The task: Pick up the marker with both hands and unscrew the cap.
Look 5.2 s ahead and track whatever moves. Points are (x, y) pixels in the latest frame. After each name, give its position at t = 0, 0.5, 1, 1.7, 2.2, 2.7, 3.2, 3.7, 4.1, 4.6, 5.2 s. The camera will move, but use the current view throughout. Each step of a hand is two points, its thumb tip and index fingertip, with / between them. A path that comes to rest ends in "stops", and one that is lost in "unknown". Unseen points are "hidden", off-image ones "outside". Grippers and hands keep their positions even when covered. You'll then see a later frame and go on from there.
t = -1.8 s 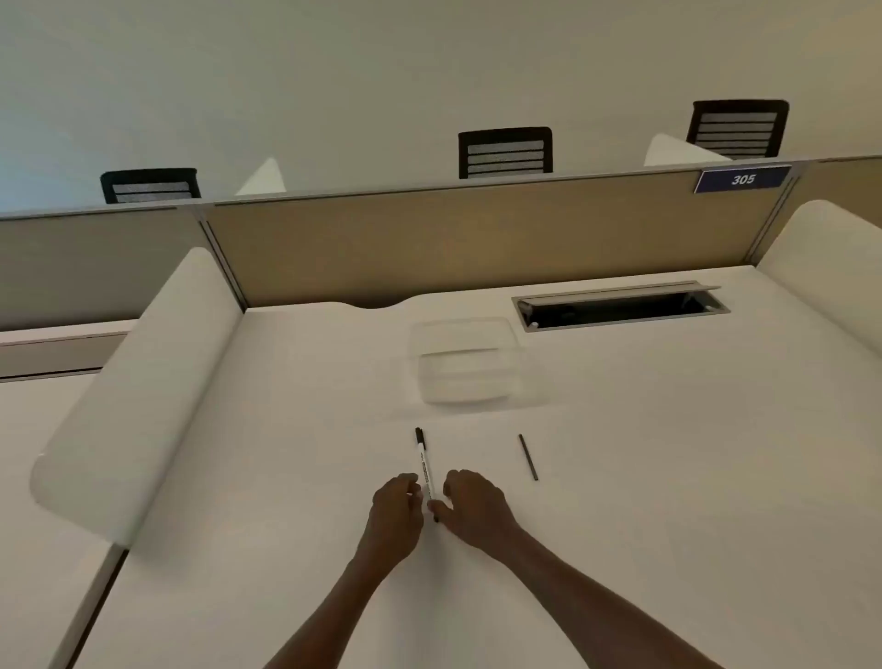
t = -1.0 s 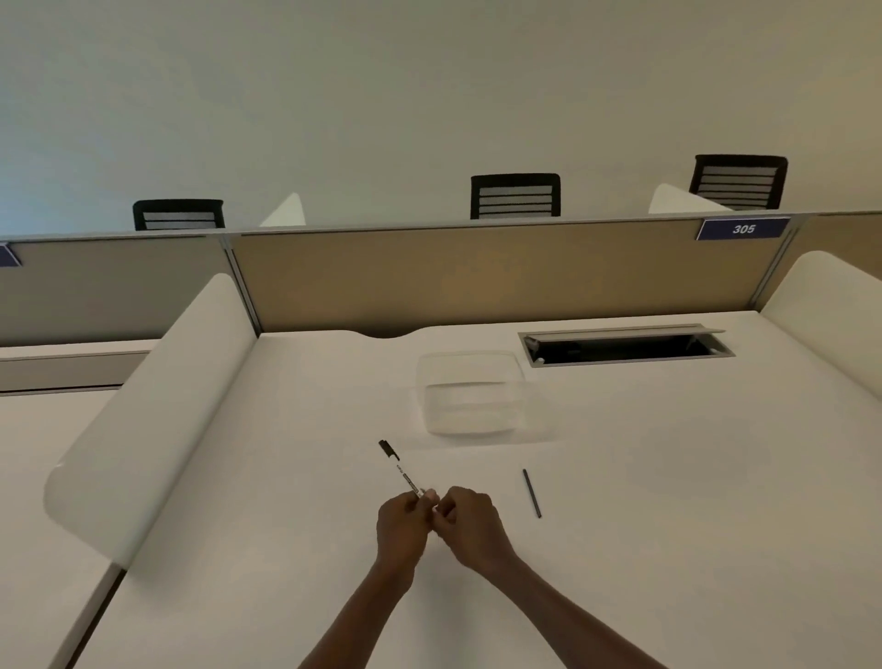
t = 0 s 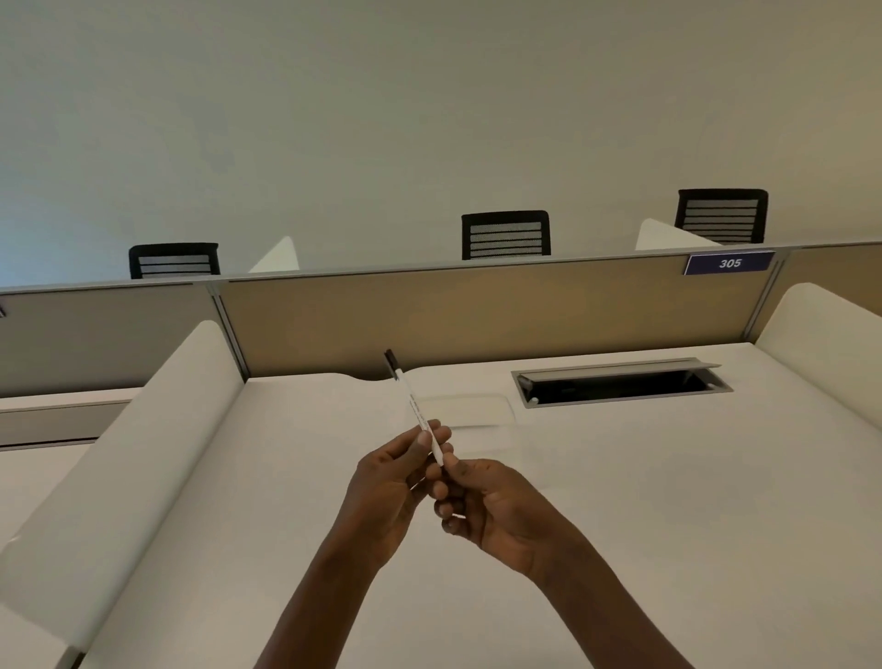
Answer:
white marker with black cap: (418, 412) (419, 399) (413, 397) (411, 387) (402, 403) (409, 383) (398, 390) (400, 373) (389, 391) (400, 373) (384, 384)
short black marker end plug: hidden (445, 449) hidden hidden hidden hidden hidden hidden hidden (435, 430) hidden
left hand: (426, 436)/(446, 429) (423, 410)/(448, 407) (431, 419)/(440, 409) (425, 417)/(442, 402) (430, 420)/(438, 408) (423, 409)/(434, 395) (424, 403)/(433, 394) (415, 397)/(427, 384) (414, 395)/(423, 392) (407, 389)/(422, 376) (413, 392)/(421, 387)
right hand: (443, 453)/(424, 477) (442, 438)/(417, 452) (451, 437)/(437, 466) (445, 441)/(439, 459) (447, 451)/(453, 458) (447, 433)/(438, 451) (448, 428)/(451, 446) (440, 423)/(429, 440) (443, 428)/(444, 439) (430, 417)/(412, 433) (440, 420)/(440, 432)

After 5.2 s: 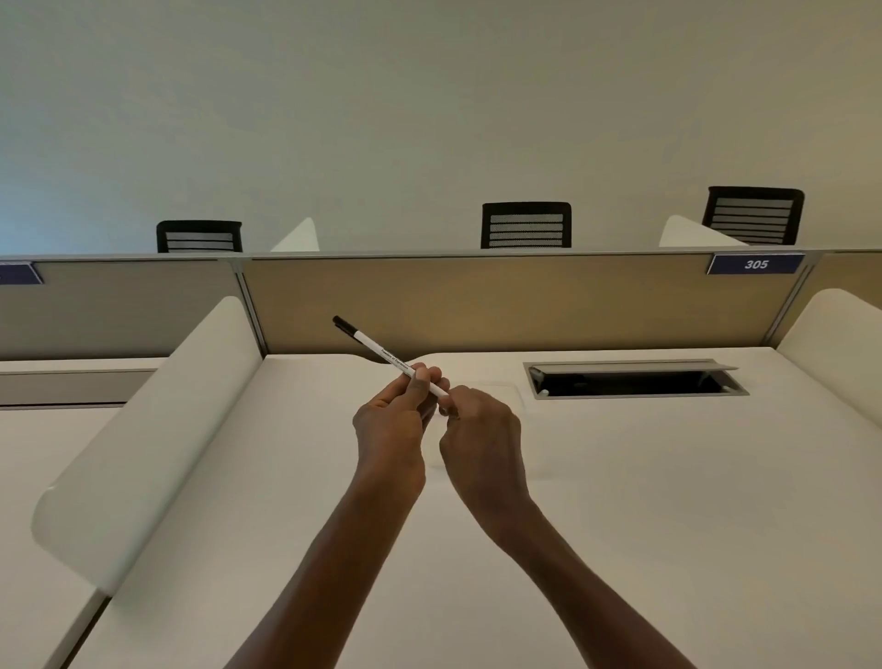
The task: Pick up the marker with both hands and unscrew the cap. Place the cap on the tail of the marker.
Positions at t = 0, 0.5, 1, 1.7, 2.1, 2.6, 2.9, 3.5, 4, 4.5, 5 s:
white marker with black cap: (398, 364) (415, 346) (399, 355) (392, 369) (382, 381) (373, 380) (370, 395) (371, 412) (359, 427) (356, 431) (352, 452)
short black marker end plug: hidden hidden hidden hidden hidden (428, 416) (430, 416) (435, 417) (439, 413) (427, 412) (413, 427)
left hand: (426, 373)/(434, 369) (418, 371)/(438, 359) (436, 369)/(434, 362) (419, 389)/(428, 378) (409, 385)/(416, 385) (409, 389)/(408, 385) (396, 392)/(403, 394) (392, 397)/(403, 416) (403, 424)/(416, 400) (391, 416)/(404, 419) (393, 436)/(404, 420)
right hand: (451, 402)/(450, 414) (430, 404)/(420, 418) (454, 403)/(448, 414) (436, 409)/(423, 431) (432, 406)/(431, 425) (430, 397)/(421, 420) (416, 402)/(415, 393) (417, 409)/(409, 401) (417, 414)/(407, 417) (416, 413)/(399, 403) (414, 417)/(414, 434)

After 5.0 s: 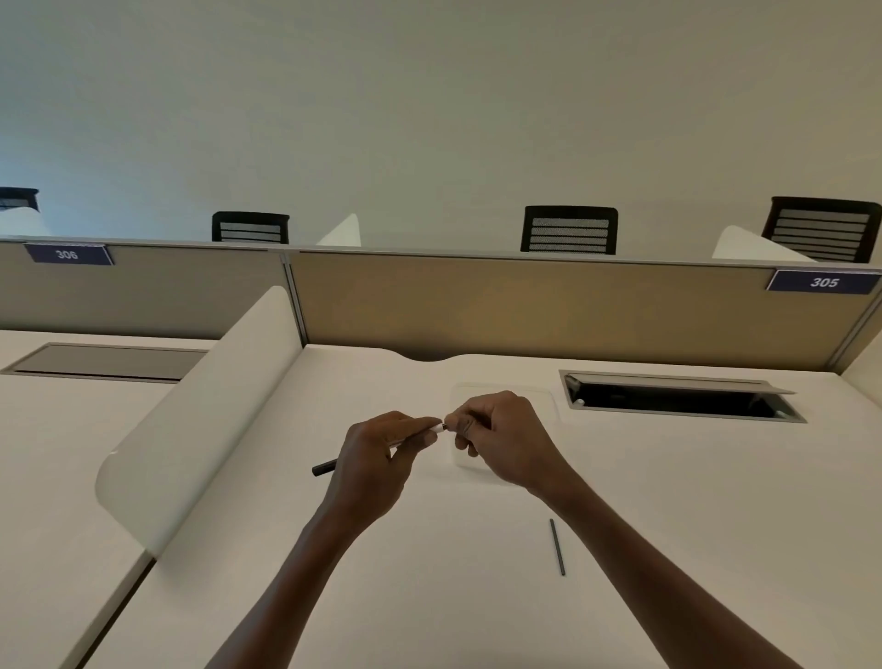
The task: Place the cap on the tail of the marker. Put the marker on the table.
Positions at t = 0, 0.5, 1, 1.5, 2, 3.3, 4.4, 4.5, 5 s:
white marker with black cap: (389, 446) (391, 461) (389, 468) (386, 468) (386, 475) (390, 477) (402, 468) (402, 471) (410, 481)
short black marker end plug: (449, 426) (451, 438) (451, 441) (453, 440) (458, 440) (465, 434) (507, 489) (513, 504) (522, 536)
left hand: (429, 433)/(440, 419) (432, 446)/(443, 434) (428, 453)/(438, 441) (428, 453)/(438, 442) (430, 456)/(438, 446) (430, 454)/(437, 450) (417, 454)/(422, 440) (418, 458)/(423, 445) (426, 468)/(432, 454)
right hand: (451, 416)/(450, 433) (452, 428)/(452, 440) (451, 435)/(452, 443) (454, 434)/(454, 442) (459, 441)/(454, 443) (468, 442)/(457, 435) (510, 502)/(510, 505) (518, 518)/(516, 521) (524, 536)/(526, 547)

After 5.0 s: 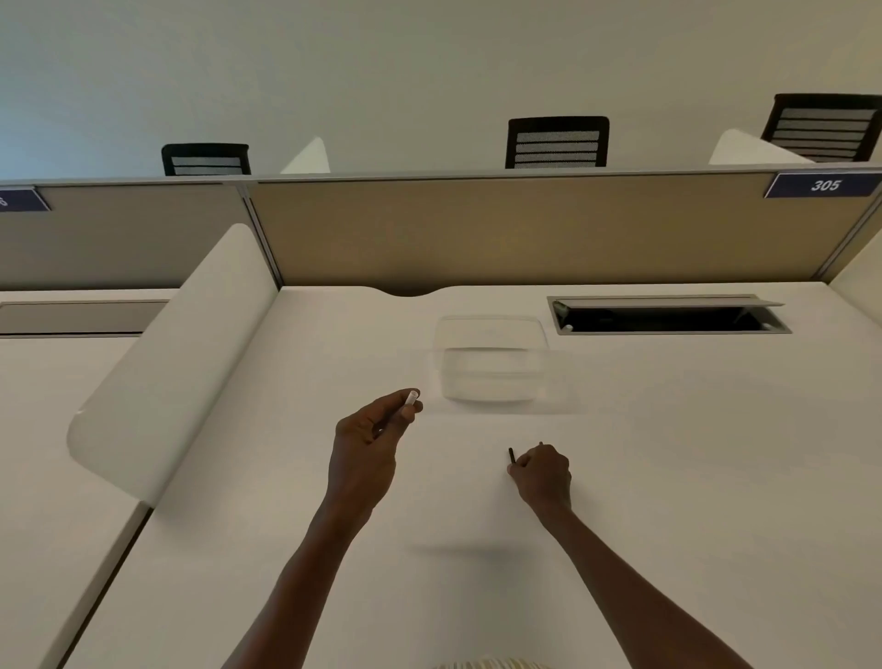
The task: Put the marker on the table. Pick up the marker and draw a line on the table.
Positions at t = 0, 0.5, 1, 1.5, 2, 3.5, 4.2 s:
white marker with black cap: (395, 418) (397, 423) (391, 424) (417, 438) (436, 430) (464, 440) (432, 438)
short black marker end plug: (513, 459) (500, 463) (505, 461) hidden hidden hidden (494, 454)
left hand: (410, 404)/(416, 390) (415, 412)/(421, 397) (407, 411)/(411, 396) (421, 409)/(432, 397) (435, 417)/(444, 400) (393, 489)/(360, 456) (396, 489)/(360, 456)
right hand: (514, 460)/(517, 469) (505, 471)/(522, 472) (501, 466)/(514, 470) (477, 450)/(481, 471) (439, 431)/(432, 448) (473, 438)/(488, 435) (429, 436)/(431, 400)

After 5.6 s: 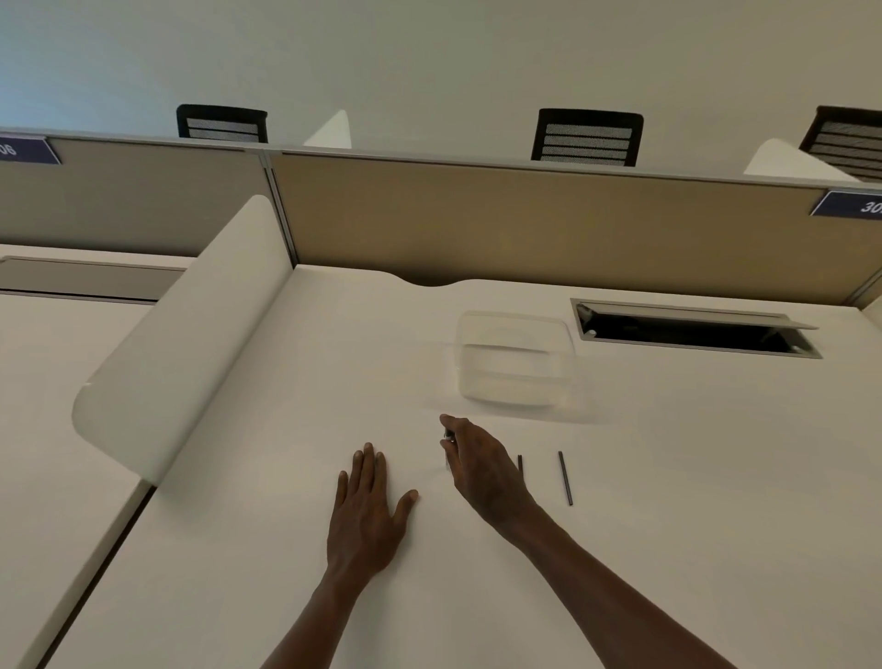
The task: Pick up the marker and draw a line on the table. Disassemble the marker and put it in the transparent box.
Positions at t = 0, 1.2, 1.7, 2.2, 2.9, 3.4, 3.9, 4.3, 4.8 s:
white marker with black cap: (449, 443) (451, 434) (448, 419) (438, 393) (441, 411) (435, 407) (398, 398) (376, 388) (377, 385)
thin dark ink refill: hidden (447, 462) (443, 456) (413, 448) (413, 448) (413, 448) (413, 448) (413, 448) (412, 438)
left hand: (408, 490)/(373, 452) (409, 490)/(373, 450) (409, 489)/(373, 450) (408, 490)/(372, 451) (397, 445)/(398, 432) (437, 436)/(436, 420) (411, 421)/(411, 410) (386, 410)/(388, 396) (387, 408)/(389, 395)
right hand: (443, 444)/(441, 419) (451, 430)/(453, 403) (446, 414)/(449, 384) (437, 385)/(445, 350) (431, 399)/(437, 360) (427, 397)/(435, 351) (450, 404)/(459, 418) (415, 450)/(425, 451) (425, 442)/(429, 450)

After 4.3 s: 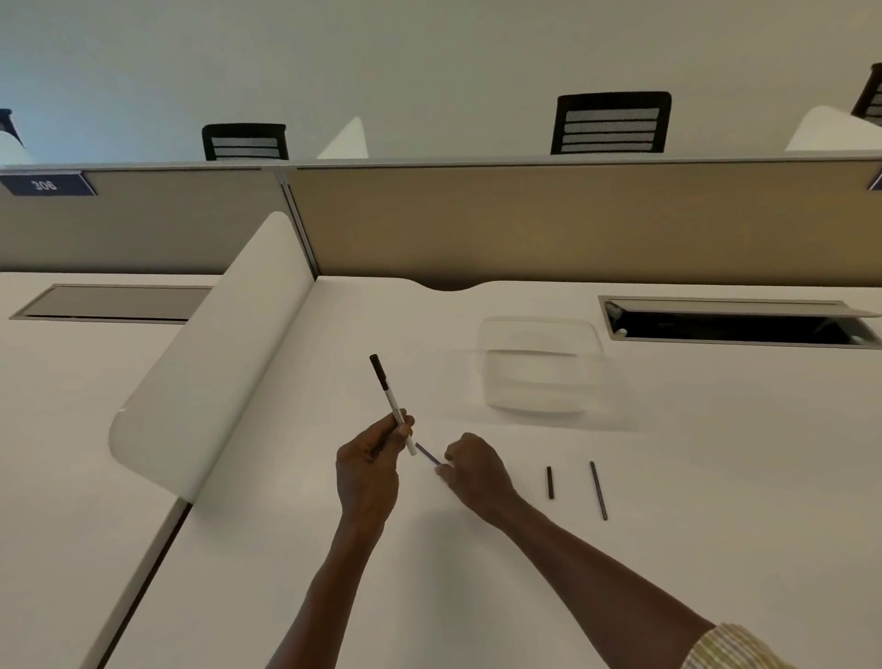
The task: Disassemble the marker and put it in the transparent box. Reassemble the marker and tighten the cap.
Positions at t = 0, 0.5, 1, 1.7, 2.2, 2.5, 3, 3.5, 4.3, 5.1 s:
white marker with black cap: (394, 406) (396, 402) (417, 390) (428, 385) (439, 386) (442, 396) (444, 413) (442, 419) (421, 419) (427, 414)
thin dark ink refill: (431, 457) (435, 451) (496, 355) (526, 366) (538, 358) stops
thin dark ink refill: (598, 490) (598, 490) (598, 490) (598, 490) (598, 490) (598, 490) (598, 490) (600, 489) (527, 454) (515, 453)
left hand: (405, 428)/(407, 414) (407, 426)/(409, 412) (433, 415)/(433, 403) (441, 408)/(442, 397) (452, 410)/(454, 399) (459, 418)/(462, 409) (464, 437)/(471, 424) (462, 440)/(467, 427) (441, 425)/(451, 420) (450, 420)/(459, 414)
right hand: (439, 464)/(450, 465) (449, 456)/(453, 464) (512, 361)/(515, 368) (542, 366)/(542, 362) (550, 338)/(543, 341) (575, 368)/(571, 378) (592, 447)/(630, 476) (598, 491)/(613, 494) (535, 462)/(541, 472) (520, 455)/(522, 460)

